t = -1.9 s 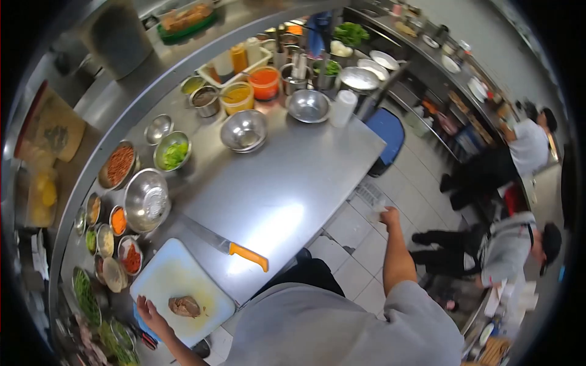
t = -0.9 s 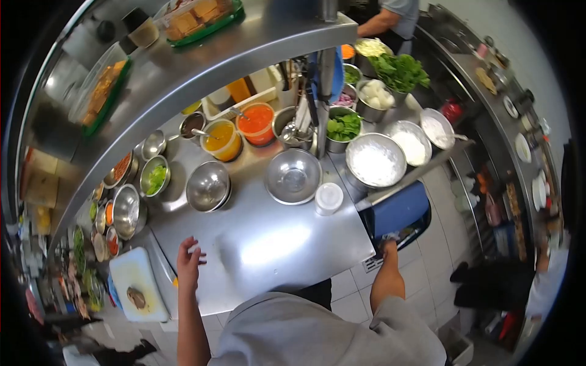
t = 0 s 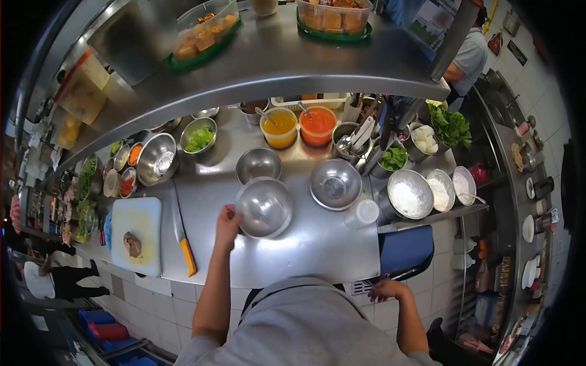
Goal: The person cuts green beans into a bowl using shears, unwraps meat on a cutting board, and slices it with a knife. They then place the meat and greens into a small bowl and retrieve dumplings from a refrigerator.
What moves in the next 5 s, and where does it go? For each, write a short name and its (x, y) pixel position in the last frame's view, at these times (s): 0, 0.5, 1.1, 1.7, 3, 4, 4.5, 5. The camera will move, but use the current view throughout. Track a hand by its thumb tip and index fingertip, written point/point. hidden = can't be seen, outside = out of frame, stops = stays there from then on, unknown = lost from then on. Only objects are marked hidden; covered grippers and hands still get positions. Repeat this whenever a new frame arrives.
steel mixing bowl: (264, 208) (337, 182) stops
small steel bowl: (258, 166) (258, 166) (263, 176) (272, 214) (290, 209) (288, 210) (307, 207) (321, 226)
bok choy stalk: hidden hidden hidden hidden hidden (479, 128) (491, 126) (448, 143)
bok choy stalk: hidden hidden hidden hidden hidden hidden (464, 123) (413, 167)
left hand: (240, 212)/(237, 206) (300, 184)/(299, 183) (246, 187)/(244, 187) (249, 230)/(250, 220) (267, 221)/(268, 215) (269, 220)/(271, 214) (287, 214)/(290, 206) (296, 227)/(295, 227)
right hand: (373, 292)/(370, 295) (364, 289)/(362, 293) (458, 144)/(459, 142) (467, 137)/(475, 134) (463, 136)/(465, 134) (473, 123)/(475, 125) (495, 119)/(489, 118) (462, 143)/(440, 136)

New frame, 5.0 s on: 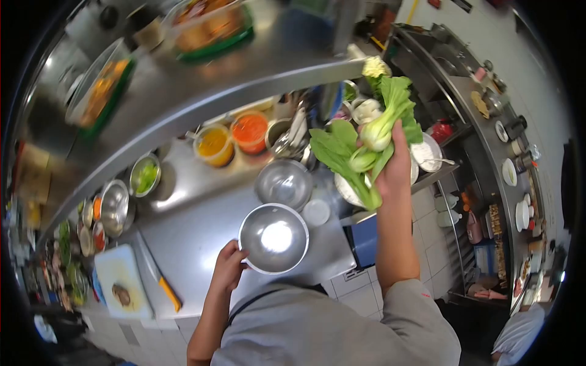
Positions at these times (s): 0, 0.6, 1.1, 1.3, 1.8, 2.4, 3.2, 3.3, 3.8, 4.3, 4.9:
small steel bowl: (274, 238) (239, 259) (239, 255) (239, 255) (239, 255) (239, 255) (239, 255) (239, 255) (238, 254) (205, 260) (181, 249)
bok choy stalk: (386, 119) (230, 225) (233, 245) (229, 243) (229, 243) (229, 243) (229, 243) (229, 243) (229, 243) (193, 253) (170, 243)
bok choy stalk: (343, 162) (208, 246) (209, 234) (175, 236) (313, 213) (403, 93) (395, 92) (396, 92) hidden hidden hidden
left hand: (245, 248)/(244, 249) (210, 267)/(192, 254) (211, 256)/(198, 233) (187, 255)/(174, 240) (250, 271)/(228, 236) (192, 261)/(185, 252) (200, 262)/(194, 255) (203, 264)/(197, 257) (227, 260)/(224, 259) (196, 274)/(197, 280) (204, 279)/(208, 277)
right hand: (400, 119)/(371, 116) (215, 233)/(214, 225) (221, 257)/(217, 243) (232, 248)/(241, 213) (303, 219)/(305, 209) (417, 99)/(419, 91) (404, 102)/(405, 96) (404, 102)/(405, 96) (368, 98)/(374, 94) (361, 102)/(358, 92) (381, 151)/(382, 130)

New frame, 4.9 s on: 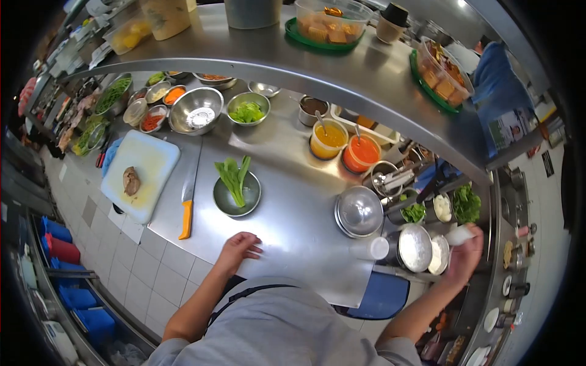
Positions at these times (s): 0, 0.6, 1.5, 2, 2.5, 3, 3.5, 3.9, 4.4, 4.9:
white onion piece: (459, 236) (198, 241) (155, 160) (154, 161) (163, 169) (220, 197) (202, 188) stops
orange-handled knife: (189, 196) (189, 196) (159, 202) (160, 198) (183, 226) (182, 224) (183, 213) (170, 204) (138, 191) (135, 191)
left hand: (253, 235)/(255, 236) (187, 243)/(183, 234) (142, 168)/(145, 164) (142, 167)/(144, 163) (148, 172)/(156, 167) (199, 204)/(209, 189) (139, 184)/(143, 172) (125, 190)/(128, 166) (128, 174)/(127, 168) (129, 172)/(128, 168)
right hand: (463, 237)/(471, 225) (200, 242)/(202, 231) (150, 224)/(157, 211) (149, 218)/(158, 209) (167, 244)/(177, 237) (170, 243)/(181, 235) (172, 234)/(180, 228) (162, 223)/(171, 217) (135, 209)/(139, 199) (130, 210)/(135, 202)

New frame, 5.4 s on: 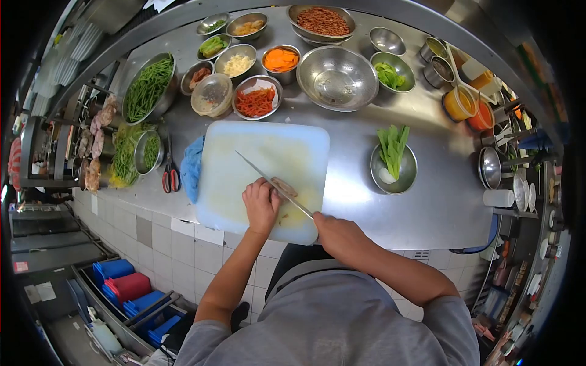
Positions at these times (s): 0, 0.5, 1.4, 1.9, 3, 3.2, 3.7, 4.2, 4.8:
orange-handled knife: (288, 197) (298, 203) (292, 188) (316, 224) (278, 185) (295, 193) (299, 218) (275, 192) (279, 191)
right hand: (326, 228)/(323, 223) (332, 234)/(332, 228) (317, 221)/(320, 213) (348, 255)/(349, 250) (306, 209)/(305, 205) (320, 221)/(323, 214) (329, 250)/(332, 243) (306, 221)/(305, 214) (308, 219)/(307, 214)

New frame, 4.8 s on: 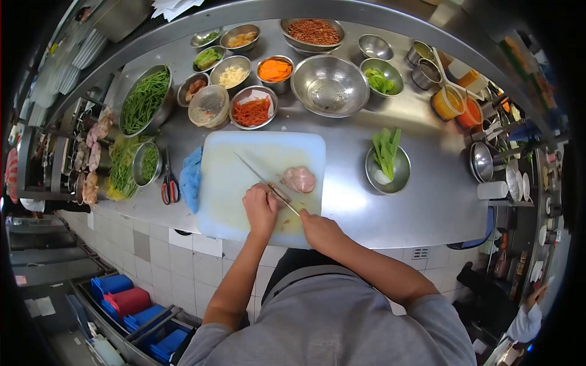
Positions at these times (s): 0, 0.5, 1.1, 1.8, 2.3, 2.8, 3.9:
orange-handled knife: (279, 196) (302, 209) (364, 217) (377, 220) (379, 220) (333, 199) (304, 225)
chunk of cooked meat: (272, 196) (278, 205) (285, 210) (285, 210) (285, 210) (260, 221) (163, 216)
meat slices: (299, 179) (299, 179) (301, 180) (306, 192) (395, 169) stops
left hand: (271, 193)/(269, 189) (270, 194)/(268, 191) (306, 190)/(297, 161) (322, 201)/(312, 184) (381, 175)/(369, 155) (276, 228)/(247, 206) (168, 228)/(153, 204)
right hand: (309, 222)/(308, 217) (327, 234)/(330, 225) (378, 244)/(381, 239) (393, 240)/(397, 238) (393, 239)/(390, 234) (349, 218)/(341, 194) (313, 256)/(317, 234)

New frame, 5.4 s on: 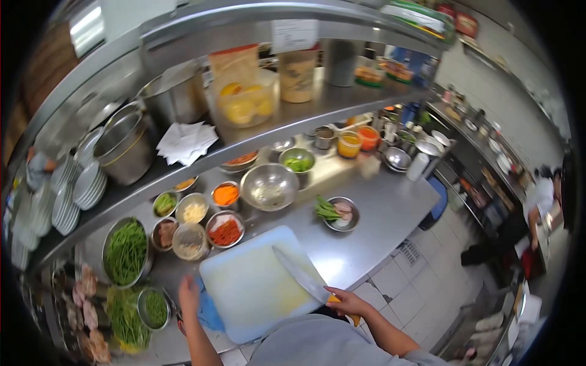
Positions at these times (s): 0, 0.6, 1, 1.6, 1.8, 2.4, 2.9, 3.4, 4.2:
orange-handled knife: (311, 286) (289, 314) (334, 310) (369, 272) (354, 262) (318, 244) stops
blue cleaning cloth: (209, 311) (221, 320) (291, 308) (284, 277) (320, 323) (215, 323) (202, 317) stops
plastic-wrapped meat portion: (97, 347) (97, 347) (97, 347) (97, 347) (97, 347) (97, 347) (96, 344) (94, 340) (263, 285)
left hand: (195, 282)/(190, 274) (218, 319)/(212, 302) (295, 317)/(297, 303) (304, 288)/(308, 282) (320, 323)/(324, 315) (211, 332)/(196, 332) (100, 345)/(94, 344) (89, 332)/(86, 334) (263, 315)/(254, 302)
right hand: (327, 301)/(326, 285) (319, 325)/(313, 312) (363, 314)/(358, 302) (387, 286)/(385, 280) (370, 276)/(368, 269) (344, 263)/(341, 251) (350, 279)/(354, 265) (368, 290)/(374, 277) (350, 216)/(352, 220)

